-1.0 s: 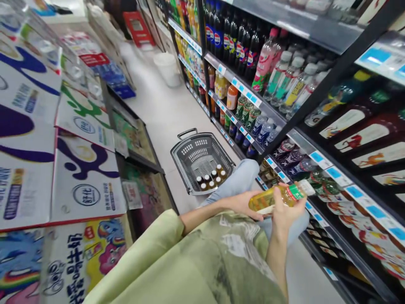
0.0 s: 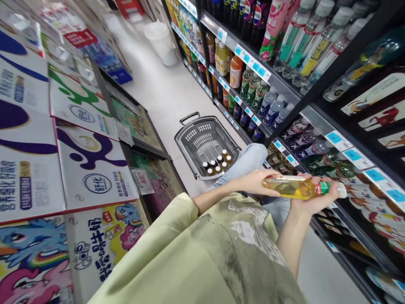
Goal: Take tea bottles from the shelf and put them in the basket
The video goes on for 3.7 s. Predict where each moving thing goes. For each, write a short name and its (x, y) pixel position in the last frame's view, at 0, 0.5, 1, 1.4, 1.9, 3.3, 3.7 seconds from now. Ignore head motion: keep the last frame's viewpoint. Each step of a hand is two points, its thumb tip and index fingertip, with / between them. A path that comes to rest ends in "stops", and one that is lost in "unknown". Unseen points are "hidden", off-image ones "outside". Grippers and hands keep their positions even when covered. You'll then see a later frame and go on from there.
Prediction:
yellow tea bottle with white cap: (300, 187) (299, 185) (266, 178) (244, 174) (220, 140) hidden (220, 142)
left hand: (280, 197)/(283, 180) (277, 196)/(285, 175) (263, 182)/(266, 164) (251, 174)/(247, 173) (217, 137)/(214, 135) unknown
right hand: (337, 184)/(323, 183) (331, 179)/(321, 180) (262, 171)/(266, 170) (237, 179)/(240, 172) (234, 171)/(230, 168) (235, 186)/(228, 178) (238, 179)/(233, 170)

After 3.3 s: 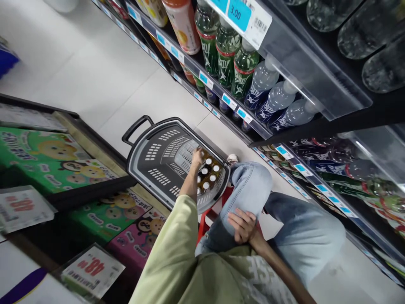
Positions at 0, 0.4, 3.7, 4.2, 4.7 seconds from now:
right hand: (234, 234)/(223, 228) (237, 227)/(228, 219) unknown

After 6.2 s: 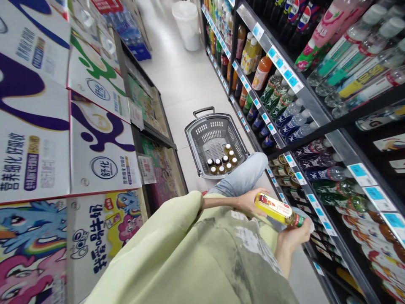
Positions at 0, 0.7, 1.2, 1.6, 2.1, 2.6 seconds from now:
yellow tea bottle with white cap: (281, 211) (277, 205) (276, 207) (254, 198) (235, 169) (216, 146)
left hand: (266, 218)/(270, 196) (259, 190)/(255, 211) unknown
right hand: (307, 217)/(305, 223) (299, 206)/(303, 203) (285, 198)/(292, 194) (253, 191)/(258, 183) (242, 178)/(240, 171) (242, 174)/(237, 169)

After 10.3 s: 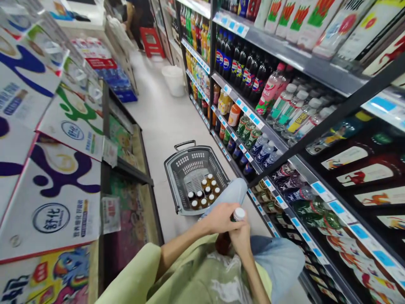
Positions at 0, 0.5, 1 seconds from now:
dark red tea bottle with white cap: (229, 233) (205, 185) (192, 182)
left hand: (244, 224)/(237, 218) (207, 183)/(203, 183) (191, 181)/(191, 177)
right hand: (227, 220)/(232, 212) (216, 213)/(218, 202) (215, 210)/(213, 204)

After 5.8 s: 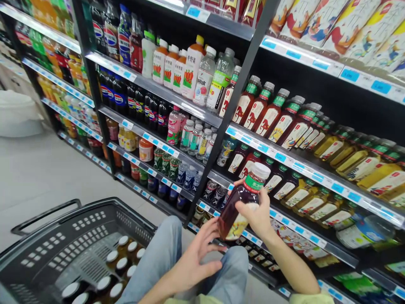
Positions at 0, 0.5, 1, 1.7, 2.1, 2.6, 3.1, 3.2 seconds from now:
dark red tea bottle with white cap: (243, 203) (238, 201) (234, 216) (195, 269) (181, 280) (153, 266) (110, 256) (97, 262)
left hand: (219, 262)/(218, 218) (230, 239)/(225, 210) (208, 228)/(226, 247) (184, 256)/(191, 236) (179, 288)/(185, 272) (150, 254)/(141, 259) (112, 245)/(101, 251) (103, 254)/(94, 256)
right hand: (233, 204)/(240, 186) (239, 182)/(238, 184) (244, 207)/(235, 199) (176, 285)/(179, 263) outside/(181, 280) (221, 266)/(223, 266) (220, 269)/(222, 272) (219, 269)/(221, 273)

